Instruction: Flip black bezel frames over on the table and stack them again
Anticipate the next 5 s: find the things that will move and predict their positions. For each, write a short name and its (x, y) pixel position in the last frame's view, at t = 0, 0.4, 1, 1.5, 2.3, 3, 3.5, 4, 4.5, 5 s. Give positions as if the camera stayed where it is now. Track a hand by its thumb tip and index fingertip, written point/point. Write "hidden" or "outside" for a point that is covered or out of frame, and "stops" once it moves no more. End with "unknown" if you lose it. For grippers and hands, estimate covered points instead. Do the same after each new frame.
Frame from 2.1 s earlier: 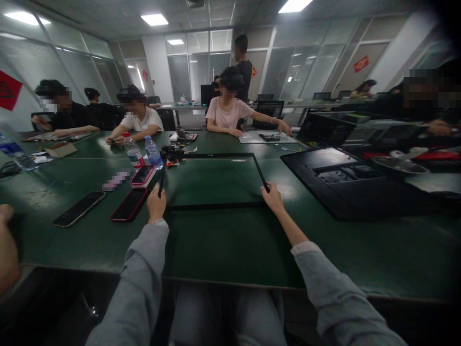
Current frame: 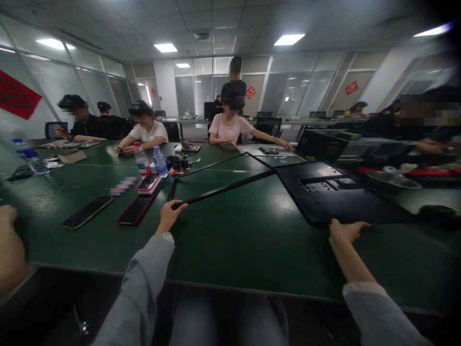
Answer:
black rectangular bezel frame: (220, 176) (224, 170) (219, 176) (224, 184) (220, 188) stops
black monitor back cover: (331, 189) (259, 187) (222, 184) (223, 188) stops
left hand: (185, 204)/(181, 203) (186, 203)/(182, 200) (191, 204)/(187, 201) (195, 208)/(192, 204) (174, 197)/(170, 194) stops
right hand: (333, 214)/(375, 217) (284, 213)/(293, 200) (285, 184)/(276, 187) (273, 194)/(272, 188) (267, 194)/(266, 188) stops

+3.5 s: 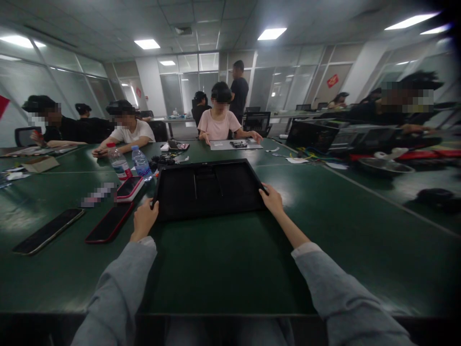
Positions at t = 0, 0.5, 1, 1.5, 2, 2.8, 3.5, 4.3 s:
left hand: (158, 202)/(153, 199) (157, 202)/(152, 200) (157, 203)/(152, 200) (159, 202)/(151, 201) (157, 199)/(152, 194) (181, 209)/(178, 198) (160, 201)/(154, 193) (161, 202)/(153, 198)
right hand: (261, 190)/(261, 183) (261, 190)/(260, 183) (260, 191)/(261, 184) (261, 191)/(260, 184) (262, 189)/(262, 183) (234, 198)/(233, 190) (261, 191)/(264, 183) (263, 192)/(262, 183)

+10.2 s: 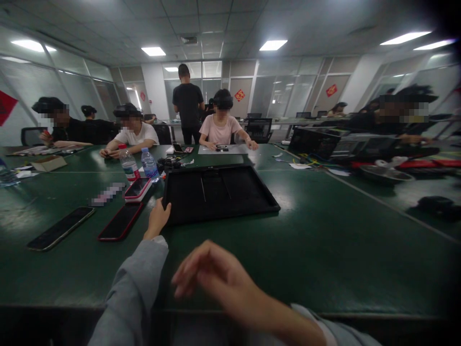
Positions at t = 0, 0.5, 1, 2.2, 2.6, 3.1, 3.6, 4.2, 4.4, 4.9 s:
black rectangular bezel frame: (218, 192) (215, 192) (210, 195) hidden (349, 190) (326, 184) (301, 177) (222, 180) (212, 187) (211, 195)
black monitor back cover: (218, 193) (215, 193) (211, 196) hidden (349, 191) (346, 191) stops
left hand: (169, 204)/(162, 199) (164, 200)/(163, 199) (154, 201)/(154, 199) (156, 204)/(156, 201) (157, 203)/(158, 201) (158, 203)/(160, 201) (161, 200)/(162, 199) (161, 197)/(157, 191) (160, 200)/(161, 197) (161, 205)/(158, 204)
right hand: (202, 284)/(186, 277) (268, 193)/(268, 188) (266, 210)/(265, 200) unknown

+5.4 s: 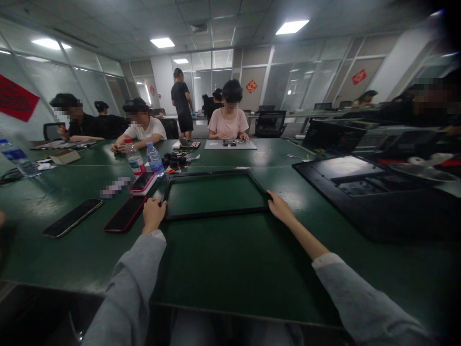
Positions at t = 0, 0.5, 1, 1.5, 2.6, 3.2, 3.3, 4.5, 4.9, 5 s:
black rectangular bezel frame: (215, 192) (215, 194) (214, 194) (215, 194) (214, 196) (216, 195) (218, 195) (217, 192) (221, 177) (219, 174)
left hand: (165, 201)/(163, 200) (165, 202)/(163, 200) (165, 202)/(162, 199) (165, 202)/(161, 199) (164, 202)/(162, 200) (167, 201)/(164, 198) (169, 201)/(166, 197) (184, 214)/(180, 210) (183, 206)/(179, 204) (182, 205)/(178, 203)

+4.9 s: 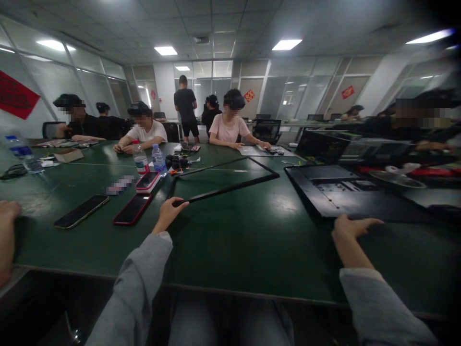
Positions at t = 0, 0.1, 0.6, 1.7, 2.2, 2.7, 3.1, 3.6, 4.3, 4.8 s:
black rectangular bezel frame: (222, 177) (220, 174) (218, 162) (222, 183) stops
black monitor back cover: (344, 191) (337, 189) (264, 183) (220, 187) stops
left hand: (187, 203)/(183, 201) (187, 201)/(182, 200) (182, 197)/(178, 196) (188, 206)/(183, 201) (184, 208)/(180, 203) (170, 198)/(166, 191) (172, 199)/(169, 195) stops
right hand: (337, 219)/(382, 225) (334, 218)/(376, 222) (280, 206)/(286, 192) (274, 188)/(272, 190) (266, 196)/(266, 191) (264, 198)/(263, 191) (270, 196)/(269, 191) stops

